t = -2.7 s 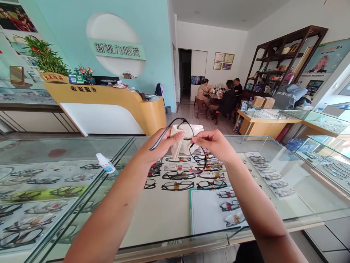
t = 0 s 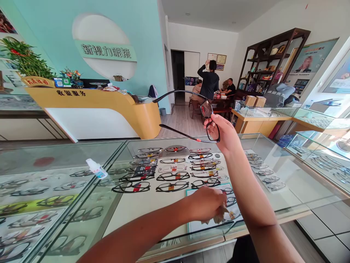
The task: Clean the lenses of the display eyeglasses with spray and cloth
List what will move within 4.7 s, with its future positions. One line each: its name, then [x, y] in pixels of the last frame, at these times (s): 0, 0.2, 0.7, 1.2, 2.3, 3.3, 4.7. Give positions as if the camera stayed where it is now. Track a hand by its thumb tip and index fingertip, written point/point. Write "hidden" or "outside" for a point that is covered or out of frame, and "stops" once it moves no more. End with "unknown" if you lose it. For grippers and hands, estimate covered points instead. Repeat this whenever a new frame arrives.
black-framed eyeglasses: [209, 119] [211, 119] [201, 124] [190, 128] [180, 121] stops
beige cleaning cloth: [220, 213] [219, 211] [211, 210] stops
left hand: [220, 210]/[220, 209] [221, 195]/[223, 190] [193, 152]/[194, 141] [180, 141]/[178, 143] [145, 115]/[160, 128] [154, 124]/[151, 117] [170, 130]/[148, 114]
right hand: [210, 114]/[211, 122] [212, 113]/[215, 123] [202, 121]/[204, 129] [194, 124]/[194, 132] [204, 124]/[206, 123] [206, 124]/[205, 121] [191, 129]/[204, 111]

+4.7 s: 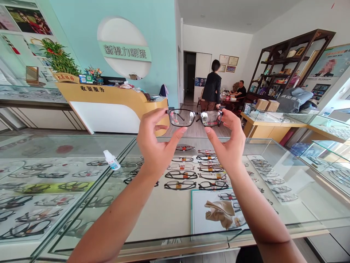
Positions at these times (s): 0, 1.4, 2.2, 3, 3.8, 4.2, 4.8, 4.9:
left hand: [185, 128]/[166, 111] [186, 131]/[167, 110] [185, 131]/[168, 110] [189, 134]/[167, 111] [184, 130]/[165, 108] stops

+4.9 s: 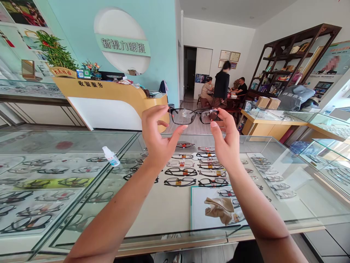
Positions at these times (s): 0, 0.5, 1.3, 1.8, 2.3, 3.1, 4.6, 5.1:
black-framed eyeglasses: [196, 116] [196, 116] [192, 114] [191, 114] [188, 114] [197, 117] [203, 134] [204, 124]
left hand: [187, 128]/[169, 108] [186, 126]/[170, 108] [183, 125]/[167, 106] [184, 125]/[165, 107] [184, 124]/[162, 106] [188, 128]/[169, 108] [198, 137]/[188, 113] [200, 131]/[198, 133]
right hand: [212, 123]/[215, 110] [212, 123]/[216, 110] [212, 127]/[215, 107] [207, 127]/[212, 108] [213, 125]/[213, 109] [225, 117]/[219, 117] [201, 134]/[198, 136] [200, 130]/[195, 129]

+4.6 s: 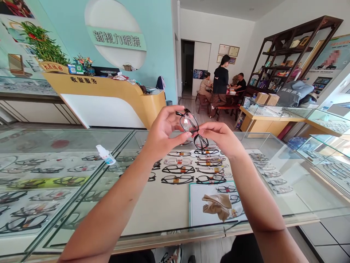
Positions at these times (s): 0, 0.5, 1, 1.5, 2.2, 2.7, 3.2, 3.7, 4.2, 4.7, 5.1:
black-framed eyeglasses: [194, 131] [196, 121] [186, 122] [187, 144] [190, 143] [185, 148] stops
red-framed eyeglasses: [181, 143] [181, 143] [181, 143] hidden hidden hidden [190, 136] [190, 148] [189, 149] [190, 150] [192, 151]
left hand: [194, 135]/[183, 110] [196, 128]/[195, 130] [183, 125]/[182, 126] [182, 145]/[182, 146] [180, 147]/[180, 147] [188, 140]/[182, 140] [189, 135]/[185, 138] [189, 150]/[186, 151] [188, 152]/[185, 152] [189, 154]/[187, 153] [192, 157]/[190, 155]
right hand: [197, 131]/[194, 134] [196, 127]/[191, 126] [195, 133]/[196, 137] [206, 144]/[210, 150] [205, 145]/[208, 151] [206, 142]/[209, 148] [201, 145]/[200, 147] [192, 152]/[193, 154] [195, 152]/[196, 153] [208, 142]/[207, 137] [196, 150]/[199, 148]

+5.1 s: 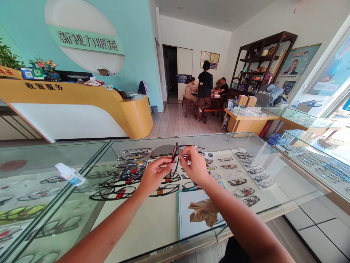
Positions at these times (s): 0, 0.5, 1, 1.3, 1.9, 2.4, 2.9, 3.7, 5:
red-framed eyeglasses: [175, 159] [171, 157] [151, 145] [160, 150] [168, 154] [185, 144] [187, 142] [184, 144] [174, 156]
small white spray bottle: [71, 175] [71, 175] [71, 175] [71, 175] [71, 175] [69, 172] [68, 170] [134, 162] [156, 171]
left hand: [176, 165]/[174, 162] [172, 162]/[170, 160] [153, 149]/[153, 149] [163, 155]/[162, 153] [173, 162]/[168, 159] [95, 149]/[63, 138] [85, 169]/[65, 170] [121, 144]/[136, 170] [161, 161]/[160, 182]
right hand: [180, 157]/[183, 155] [184, 156]/[180, 153] [183, 157]/[179, 155] [177, 159]/[174, 154] [171, 167]/[166, 159] [182, 152]/[180, 147] [184, 151]/[182, 146] [180, 155]/[179, 151] [171, 162]/[167, 164]

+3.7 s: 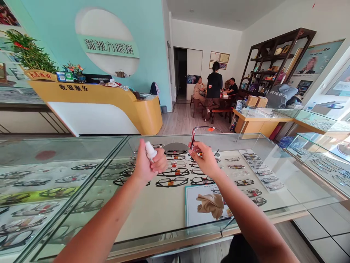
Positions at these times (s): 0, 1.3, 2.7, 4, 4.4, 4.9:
beige cleaning cloth: [211, 205] [211, 205] [211, 205] [215, 204] [213, 202] [179, 141]
red-framed eyeglasses: [194, 141] [185, 151] [194, 144] [203, 137] [206, 136] [209, 134]
small white spray bottle: [151, 153] [170, 163] [113, 151] [116, 154] stops
left hand: [141, 137]/[152, 161] [173, 154]/[171, 173] [129, 142]/[124, 148] [207, 206]/[214, 198] [212, 188]/[207, 192] [170, 125]/[171, 125]
right hand: [189, 151]/[188, 147] [183, 155]/[179, 157] [195, 144]/[189, 145] [204, 137]/[198, 138] [208, 135]/[202, 136] [210, 135]/[205, 136]

